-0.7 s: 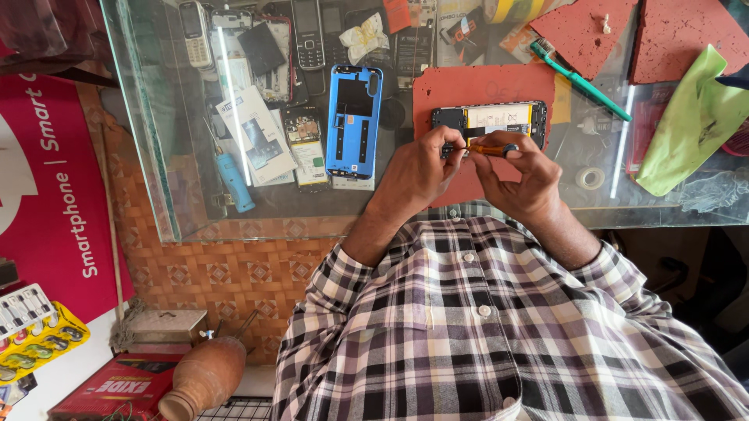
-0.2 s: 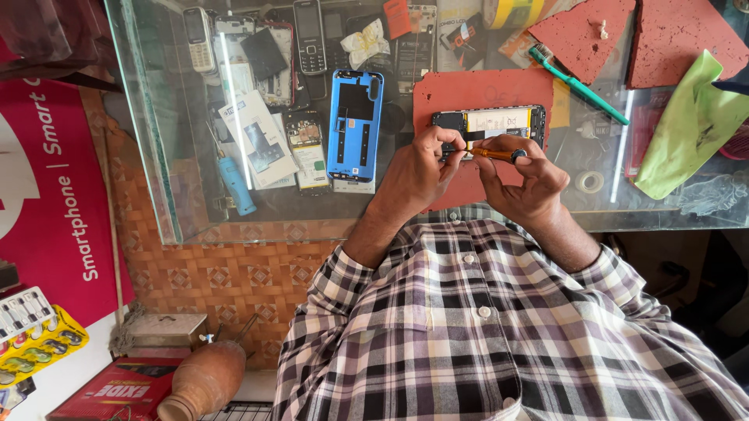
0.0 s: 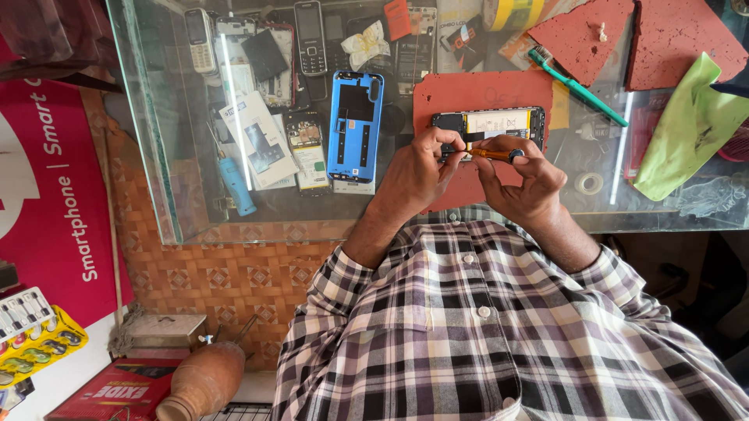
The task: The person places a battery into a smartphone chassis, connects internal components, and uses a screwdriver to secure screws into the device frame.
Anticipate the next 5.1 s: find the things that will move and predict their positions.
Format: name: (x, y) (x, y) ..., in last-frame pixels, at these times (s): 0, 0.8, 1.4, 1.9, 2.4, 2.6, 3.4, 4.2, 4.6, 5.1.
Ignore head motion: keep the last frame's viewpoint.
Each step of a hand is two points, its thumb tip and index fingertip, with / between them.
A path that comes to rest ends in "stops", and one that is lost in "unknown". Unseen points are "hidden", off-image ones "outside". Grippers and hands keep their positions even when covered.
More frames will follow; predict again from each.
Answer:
orange-handled screwdriver: (494, 152) (479, 142) (473, 140) (479, 135) (482, 137) (478, 134) (438, 177) (484, 155) (489, 153) (481, 155)
left hand: (462, 155)/(450, 137) (454, 157)/(444, 124) (446, 158)/(444, 128) (374, 138)/(363, 118) (330, 148)/(326, 145) (416, 170)/(408, 169) (408, 205)/(399, 198) (448, 174)/(426, 159) (455, 166)/(432, 148) (454, 165)/(434, 149)
right hand: (477, 159)/(518, 157) (478, 148)/(491, 137) (473, 146)/(487, 135) (459, 149)/(486, 131) (456, 147)/(492, 127) (459, 142)/(486, 127) (423, 182)/(434, 169) (466, 167)/(509, 154) (471, 164)/(515, 155) (467, 166)/(506, 157)

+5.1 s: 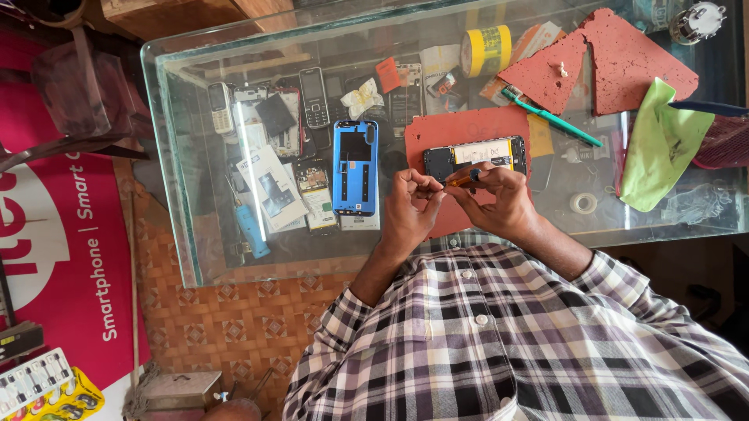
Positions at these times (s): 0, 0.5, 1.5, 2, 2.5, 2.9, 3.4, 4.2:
orange-handled screwdriver: (462, 178) (444, 177) (436, 155) (438, 152) (431, 158) (436, 154) (432, 155) (430, 159)
blue phone back cover: (355, 167) (355, 167) (355, 167) (355, 167) (355, 167) (355, 157) (362, 148) (358, 149)
left hand: (442, 192)/(422, 178) (441, 187)/(421, 172) (424, 189)/(411, 164) (407, 179)/(396, 161) (330, 180)/(330, 172) (352, 192)/(344, 187) (359, 179)/(357, 175) (380, 177)/(373, 173)
right hand: (453, 190)/(483, 177) (449, 189)/(454, 176) (444, 163)/(447, 145) (442, 164)/(448, 144) (428, 169)/(433, 154) (425, 167)/(438, 139) (433, 167)/(441, 149) (428, 167)/(435, 158)

